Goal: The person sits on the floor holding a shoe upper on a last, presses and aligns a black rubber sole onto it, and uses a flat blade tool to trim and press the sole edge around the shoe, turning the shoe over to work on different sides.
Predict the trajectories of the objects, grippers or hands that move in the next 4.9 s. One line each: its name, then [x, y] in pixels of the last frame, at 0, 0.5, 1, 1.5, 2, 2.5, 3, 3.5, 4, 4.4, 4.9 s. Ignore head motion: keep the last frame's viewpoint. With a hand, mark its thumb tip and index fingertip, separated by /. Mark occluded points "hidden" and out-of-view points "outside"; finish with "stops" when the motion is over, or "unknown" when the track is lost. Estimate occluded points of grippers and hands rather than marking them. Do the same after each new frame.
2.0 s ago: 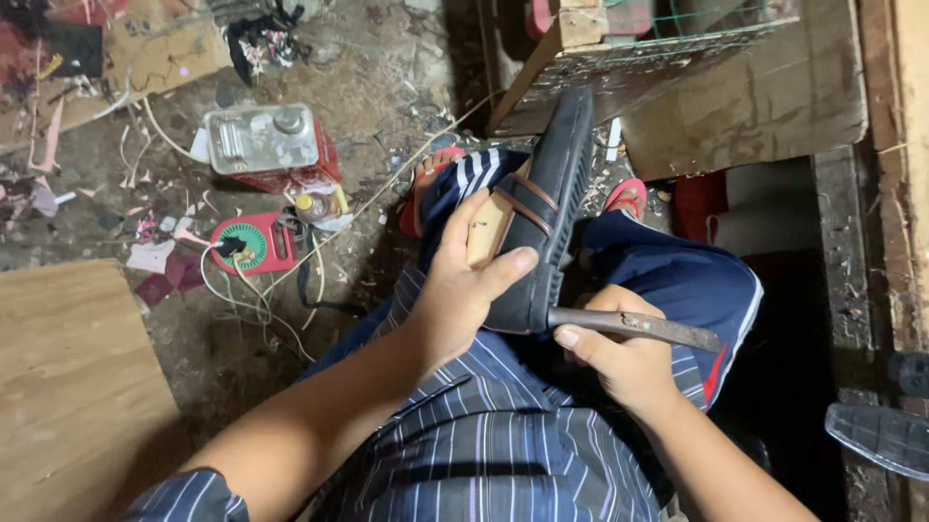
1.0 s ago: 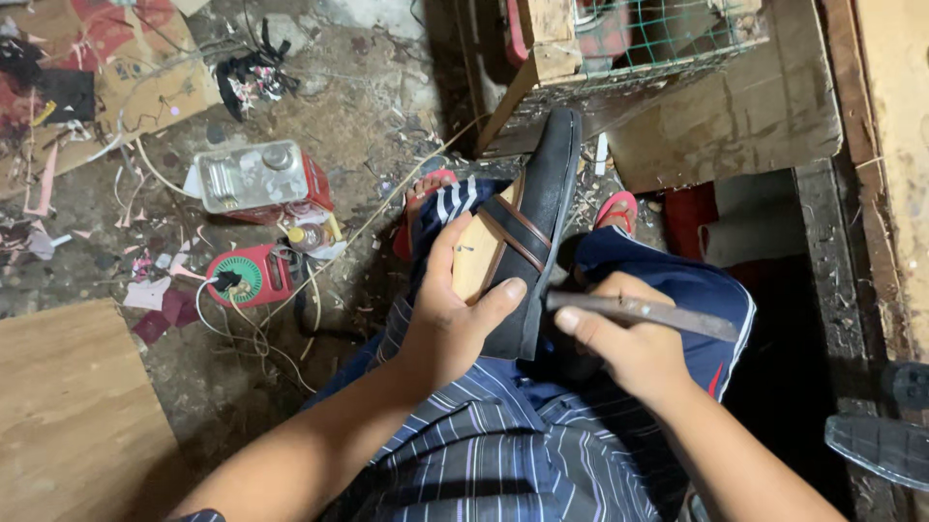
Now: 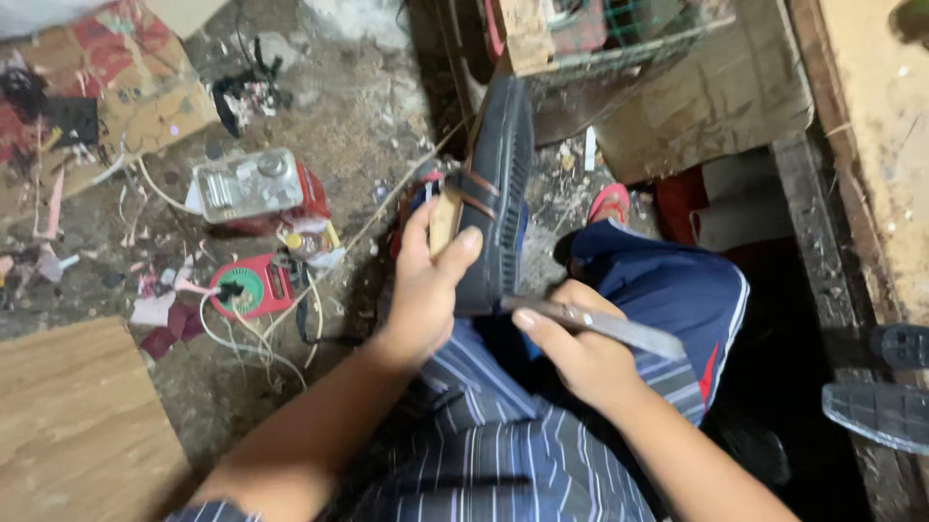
black shoe on a wooden last: [491, 199] [502, 287] [548, 274] [567, 285] [574, 272] [580, 271] [584, 270] [583, 268] [568, 270] [576, 263] [594, 276]
cobbler's hammer with flat metal head and wooden handle: [584, 319] [562, 391] [644, 340] [678, 254] [681, 270] [727, 244] [750, 209] [721, 187] [705, 265] [706, 125] [737, 272]
left hand: [473, 237]/[449, 198] [452, 167]/[515, 177] [534, 150]/[568, 180] [572, 163]/[598, 202] [571, 150]/[602, 183] [599, 148]/[612, 189] [574, 139]/[602, 179] [587, 138]/[600, 184] [556, 136]/[583, 171] [582, 126]/[596, 163] [607, 133]/[607, 167]
right hand: [527, 317]/[549, 322] [539, 403]/[578, 366] [583, 344]/[622, 344] [608, 302]/[634, 301] [629, 277]/[647, 283] [646, 257]/[667, 264] [680, 219]/[694, 234] [653, 196]/[670, 214] [642, 276]/[663, 284] [619, 158]/[644, 169] [656, 295]/[688, 307]

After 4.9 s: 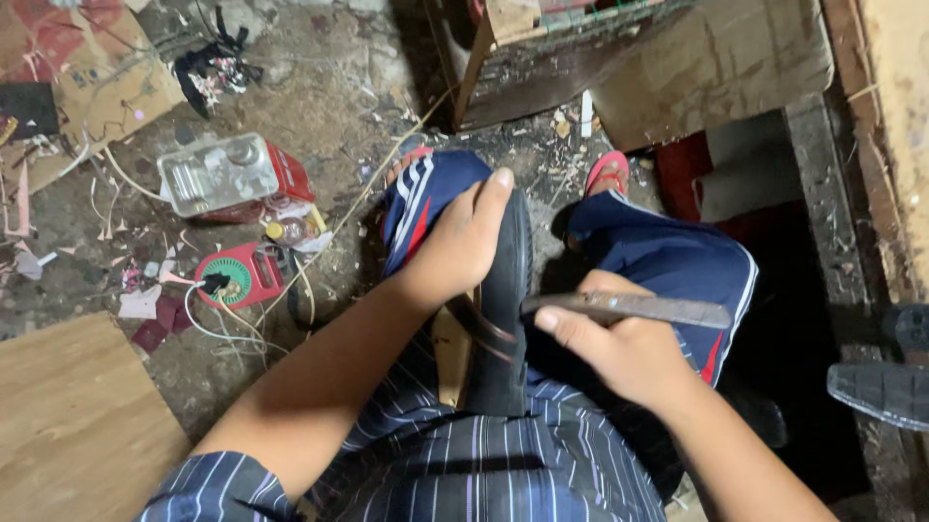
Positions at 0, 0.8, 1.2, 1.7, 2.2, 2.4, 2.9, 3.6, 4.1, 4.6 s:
black shoe on a wooden last: [498, 304] [516, 301] [566, 331] [637, 369] [631, 347] [614, 370] [508, 346] [551, 168] [549, 183] [556, 185]
cobbler's hammer with flat metal head and wooden handle: [617, 306] [616, 297] [762, 331] [873, 411] [865, 373] [850, 467] outside [655, 368] [701, 341] [677, 317]
left hand: [500, 171]/[514, 194] [532, 179]/[536, 190] [607, 404]/[558, 245] [639, 437]/[644, 289] [604, 411]/[658, 283] [613, 415]/[671, 303] [474, 317]/[517, 309] [559, 200]/[578, 207] [558, 221]/[580, 213] [569, 241]/[581, 209]
right hand: [544, 329]/[576, 336] [559, 328]/[577, 327] [708, 343]/[712, 334] [783, 434]/[800, 411] [743, 391]/[776, 387] [690, 435]/[773, 444] [539, 513]/[600, 510] [565, 344]/[619, 354] [592, 330]/[637, 343] [583, 315]/[637, 331]

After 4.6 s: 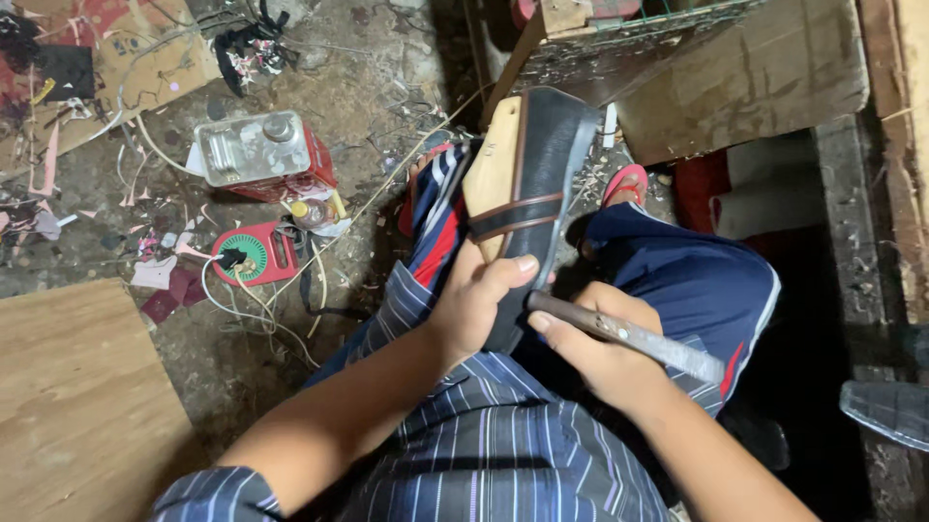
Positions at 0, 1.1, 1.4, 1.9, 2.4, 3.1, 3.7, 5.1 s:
black shoe on a wooden last: [525, 213] [604, 271] [581, 274] [557, 269] [553, 254] [565, 226] [568, 226] [589, 233]
cobbler's hammer with flat metal head and wooden handle: [617, 331] [717, 359] [763, 361] [684, 323] [644, 216] [636, 289] [853, 387] [640, 323]
left hand: [532, 261]/[546, 234] [579, 211]/[565, 168] [563, 204]/[542, 201] [547, 201]/[525, 192] [542, 186]/[518, 172] [511, 225]/[509, 194] [511, 215]/[509, 187] [525, 247]/[557, 204]
right hand: [541, 323]/[584, 340] [677, 358]/[708, 344] [713, 358]/[719, 356] [624, 326]/[652, 331] [581, 249]/[599, 245] [614, 347]/[621, 325] [629, 324]/[655, 290] [647, 364]/[661, 361]

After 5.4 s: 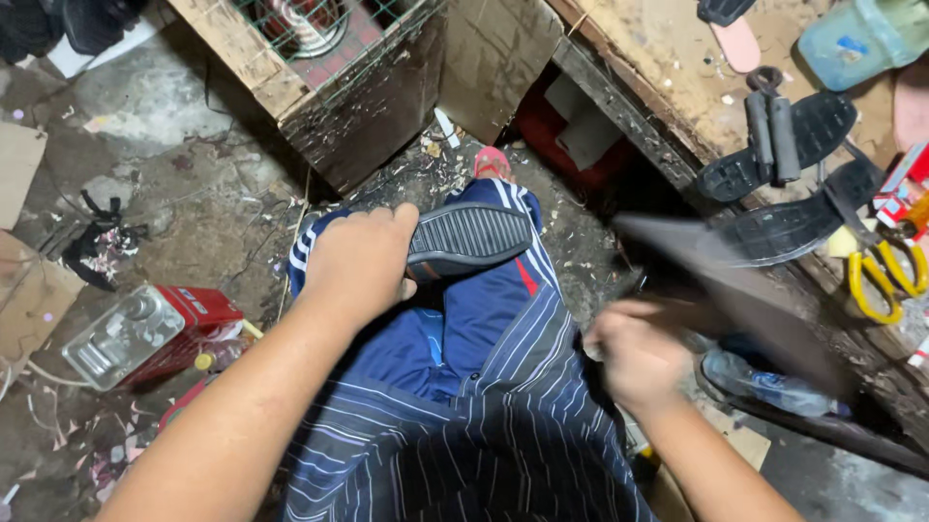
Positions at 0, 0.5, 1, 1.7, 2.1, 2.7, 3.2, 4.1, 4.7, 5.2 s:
black shoe on a wooden last: [450, 241] [450, 250] [432, 256] [420, 249] [415, 240] [409, 239] [398, 332] [378, 323] [355, 289] [342, 278]
cobbler's hammer with flat metal head and wooden handle: [711, 302] [589, 225] [493, 250] [629, 214] [675, 271] [464, 242] [492, 266] [465, 260] [393, 178] [405, 219]
left hand: [406, 291]/[398, 236] [405, 297]/[398, 244] [400, 293]/[393, 238] [364, 265]/[351, 243] [354, 242]/[344, 228] [349, 246]/[330, 223] [368, 243]/[353, 272] [317, 225]/[342, 259] [312, 214]/[321, 238] [315, 216]/[324, 232]
right hand: [613, 319]/[619, 304] [574, 290]/[582, 295] [509, 292]/[532, 284] [570, 312]/[563, 303] [479, 310]/[484, 305] [487, 319]/[503, 321] [467, 291]/[473, 293] [437, 290]/[457, 302] [377, 240]/[396, 234] [357, 254]/[378, 234]

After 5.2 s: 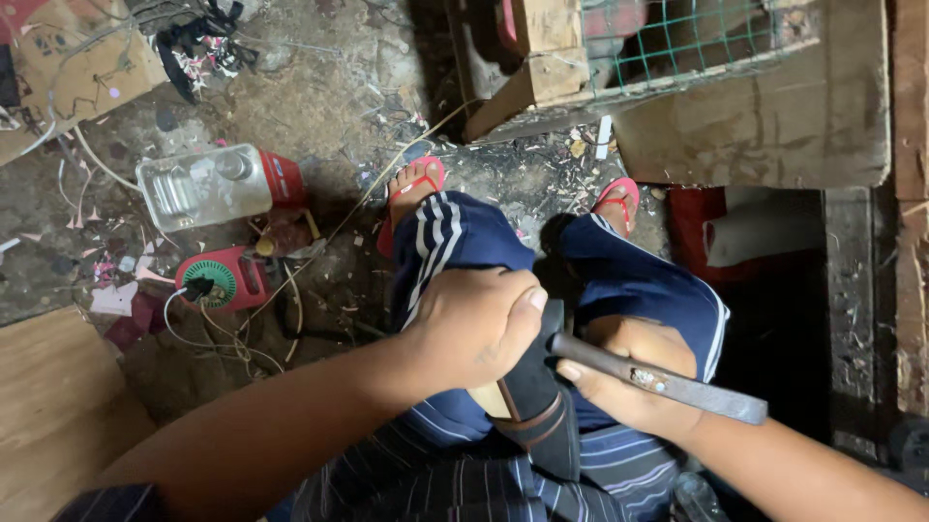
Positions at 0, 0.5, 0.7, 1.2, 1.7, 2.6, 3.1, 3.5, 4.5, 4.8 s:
black shoe on a wooden last: [530, 384] [546, 493] outside [609, 510] [614, 386] [606, 373] [604, 374] [604, 372] [577, 383] [567, 370]
cobbler's hammer with flat metal head and wooden handle: [649, 380] outside outside outside outside [690, 496] [674, 499] [691, 479] [633, 452] outside
left hand: [536, 295]/[525, 304] outside/[561, 460] outside [591, 467]/[626, 504] [599, 424]/[583, 359] [588, 414]/[580, 348] [582, 423]/[568, 348] [589, 418]/[577, 347] [524, 366]/[519, 331] [506, 351]/[504, 318]
right hand: [562, 370]/[597, 362] [602, 499]/[647, 503] outside outside [589, 504]/outside [615, 445]/[636, 465] [607, 454]/[627, 466] [615, 444]/[625, 444] [603, 483]/[616, 455] [697, 483]/[688, 473]

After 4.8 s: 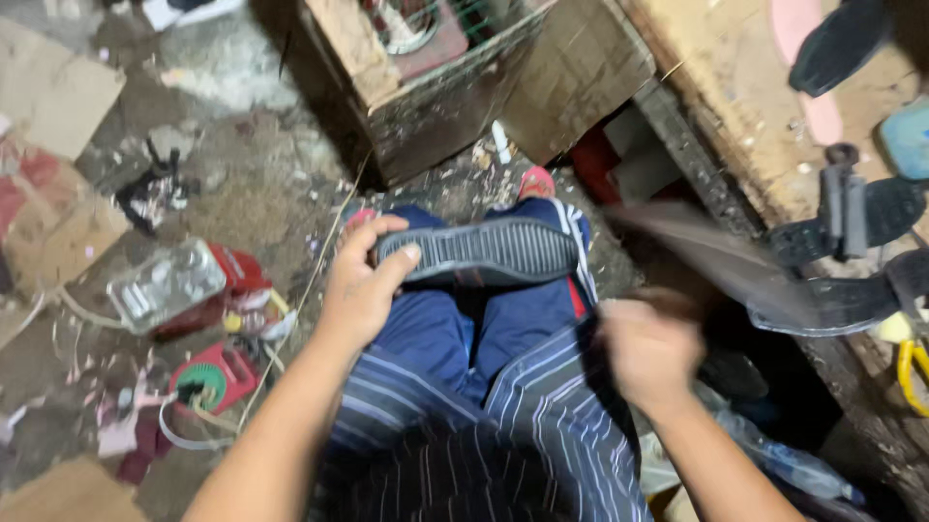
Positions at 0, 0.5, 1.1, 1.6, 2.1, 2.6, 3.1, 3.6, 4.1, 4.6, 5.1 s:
black shoe on a wooden last: [476, 255] [487, 256] [476, 248] [478, 275] [484, 278] [485, 276] [487, 260] [482, 205] [419, 301] [392, 333] [399, 320]
cobbler's hammer with flat metal head and wooden handle: [690, 268] [638, 270] [540, 277] [580, 382] [567, 410] [567, 410] [567, 410] [570, 380] [621, 392] [504, 343] [480, 292]
left hand: [412, 252]/[405, 231] [434, 275]/[414, 227] [430, 297]/[408, 234] [417, 264]/[417, 255] [420, 262]/[423, 255] [430, 270]/[417, 250] [463, 301]/[453, 235] [478, 240]/[477, 149] [380, 282]/[428, 249] [358, 260]/[397, 235] [346, 192]/[389, 213]
right hand: [617, 299]/[610, 296] [610, 326]/[615, 334] [533, 351]/[538, 354] [603, 439]/[617, 382] [714, 498]/[719, 432] [700, 466]/[702, 395] [636, 433]/[644, 368] [558, 410]/[577, 363] [599, 411]/[592, 364] [487, 360]/[495, 352] [466, 312]/[484, 301]

